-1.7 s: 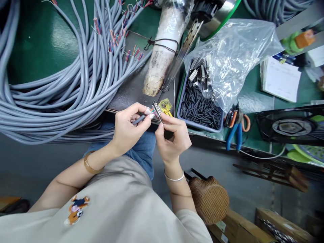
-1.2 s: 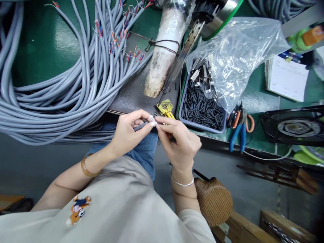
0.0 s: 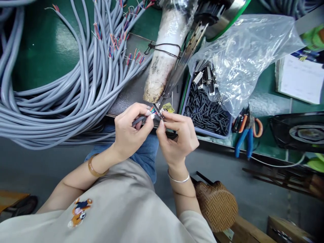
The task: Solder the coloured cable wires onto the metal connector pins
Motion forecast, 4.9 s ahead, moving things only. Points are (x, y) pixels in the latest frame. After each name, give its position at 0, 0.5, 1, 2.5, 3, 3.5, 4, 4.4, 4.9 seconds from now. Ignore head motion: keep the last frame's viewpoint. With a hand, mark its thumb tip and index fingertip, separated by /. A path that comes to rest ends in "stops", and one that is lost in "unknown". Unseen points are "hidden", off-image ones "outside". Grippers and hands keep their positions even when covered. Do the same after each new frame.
grey multi-core cable: (140, 120) (139, 118) (140, 119) (140, 119) (139, 121) (139, 132) (138, 134) stops
metal D-sub connector: (158, 112) (161, 111) (160, 111) (160, 109) (159, 114) (161, 123) (162, 131) stops
thin silver solder wire: (172, 100) (173, 98) hidden hidden (173, 99) (175, 105) (198, 126) (178, 105) (176, 103)
left hand: (179, 116)/(178, 120) (180, 115)/(178, 118) (180, 116)/(179, 120) (179, 114)/(180, 120) (178, 119)/(179, 122) (180, 132)/(175, 137) (181, 139)/(177, 133) (180, 142)/(176, 137) (179, 140)/(177, 134)
right hand: (188, 122)/(189, 127) (187, 121)/(189, 126) (188, 118)/(189, 124) (187, 117)/(188, 121) (189, 121)/(188, 126) (194, 131)/(194, 137) (222, 174)/(210, 163) (195, 137)/(196, 124) (193, 137)/(193, 121)

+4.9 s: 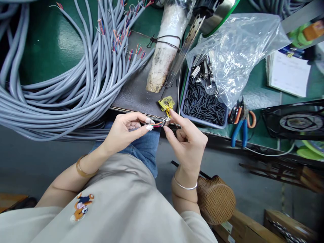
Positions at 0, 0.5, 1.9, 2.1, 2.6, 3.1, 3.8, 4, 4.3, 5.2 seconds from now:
grey multi-core cable: (143, 124) (144, 124) (142, 132) (142, 126) (134, 128) (144, 126) (143, 128) (142, 127) (142, 128) (143, 124)
metal D-sub connector: (167, 121) (166, 123) hidden (163, 128) (158, 120) (166, 121) (167, 120) (166, 119) (166, 119) (161, 122)
thin silver solder wire: (179, 95) (181, 102) (173, 96) (180, 94) (201, 101) (194, 101) (178, 99) stops
left hand: (183, 129)/(180, 124) (184, 128)/(180, 124) (185, 134)/(182, 134) (181, 126)/(176, 128) (178, 122)/(171, 121) (185, 130)/(178, 127) (183, 129)/(182, 129) (184, 129)/(182, 129) (184, 129)/(182, 129) (185, 124)/(181, 125)
right hand: (195, 127)/(195, 111) (205, 130)/(207, 121) (186, 125)/(185, 127) (204, 114)/(201, 120) (224, 104)/(222, 105) (234, 104)/(232, 105) (202, 122)/(198, 122) (199, 122)/(194, 123) (197, 123)/(193, 124) (195, 121)/(191, 117)

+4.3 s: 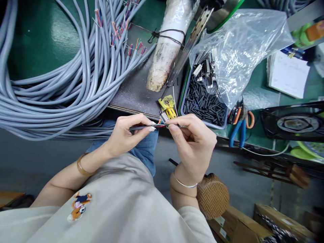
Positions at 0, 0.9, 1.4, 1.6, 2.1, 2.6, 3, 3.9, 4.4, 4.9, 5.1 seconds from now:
grey multi-core cable: (140, 128) (141, 124) (141, 130) (140, 127) (140, 114) (140, 110) (139, 111) (140, 111) (142, 112) (142, 115) (143, 116)
metal D-sub connector: (165, 118) (160, 121) (161, 124) (161, 118) (158, 107) (159, 101) (160, 101) (162, 101) (161, 102) (161, 105) (161, 106)
thin silver solder wire: (175, 101) (176, 100) (168, 101) (171, 97) (167, 99) (167, 97) (165, 100) (167, 103) (165, 104) (171, 103) (173, 103)
left hand: (183, 129)/(181, 129) (184, 124)/(181, 125) (186, 134)/(182, 136) (184, 127)/(183, 130) (184, 113)/(177, 113) (182, 105)/(181, 108) (183, 104)/(181, 107) (183, 105)/(183, 108) (182, 105)/(183, 108) (182, 108)/(184, 111) (182, 110)/(184, 112)
right hand: (197, 124)/(192, 124) (195, 121)/(191, 117) (190, 124)/(186, 116) (194, 121)/(191, 113) (197, 118)/(199, 116) (194, 110)/(194, 113) (194, 109)/(195, 112) (192, 106)/(192, 108) (189, 105)/(190, 107) (190, 111)/(194, 115) (190, 112)/(193, 116)

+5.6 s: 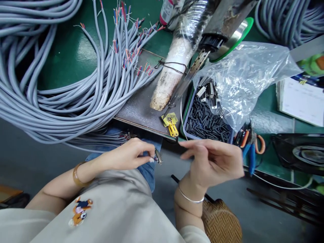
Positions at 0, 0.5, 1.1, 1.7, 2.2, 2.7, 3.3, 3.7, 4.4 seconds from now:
grey multi-core cable: (145, 155) (137, 132) (145, 121) (145, 124) (144, 158) (89, 147) (89, 147) (89, 147) hidden
metal D-sub connector: (158, 157) (154, 126) (163, 116) (164, 121) (156, 160) (113, 147) (113, 147) (113, 147) hidden
grey multi-core cable: hidden hidden hidden hidden hidden hidden (73, 103) (73, 96) (110, 122)
thin silver solder wire: (182, 118) (176, 119) (168, 119) (189, 100) (193, 118) (204, 124) (209, 124) (206, 124) (202, 124)
left hand: (179, 157)/(179, 161) (178, 132)/(177, 131) (183, 120)/(184, 121) (184, 124)/(185, 124) (177, 162)/(180, 166) (144, 105)/(151, 95) (126, 109)/(128, 105) (129, 96)/(128, 90) (170, 139)/(167, 114)

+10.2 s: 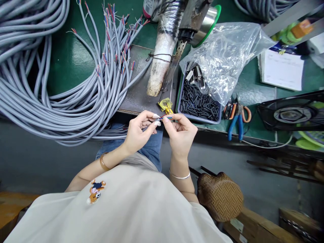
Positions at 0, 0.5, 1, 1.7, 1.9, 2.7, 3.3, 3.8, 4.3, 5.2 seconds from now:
grey multi-core cable: (153, 120) (153, 121) (153, 120) (153, 120) (151, 123) (154, 120) (155, 121) (150, 118) (150, 122) (142, 127)
thin silver solder wire: (171, 95) (170, 96) (171, 96) (176, 99) (177, 101) (175, 99) (170, 95) (174, 93) (174, 95) (173, 104)
left hand: (189, 122)/(185, 119) (191, 122)/(185, 119) (192, 122)/(185, 118) (188, 123)/(182, 119) (183, 127)/(180, 124) (190, 126)/(189, 117) (190, 125)/(188, 127) (185, 119)/(178, 122) (185, 121)/(183, 123) (175, 125)/(167, 128)
right hand: (191, 117)/(190, 119) (191, 119)/(189, 120) (190, 119)/(189, 120) (189, 123)/(188, 122) (185, 131)/(184, 129) (188, 125)/(186, 125) (189, 122)/(189, 124) (195, 122)/(191, 119) (192, 123)/(190, 124) (174, 134)/(175, 130)

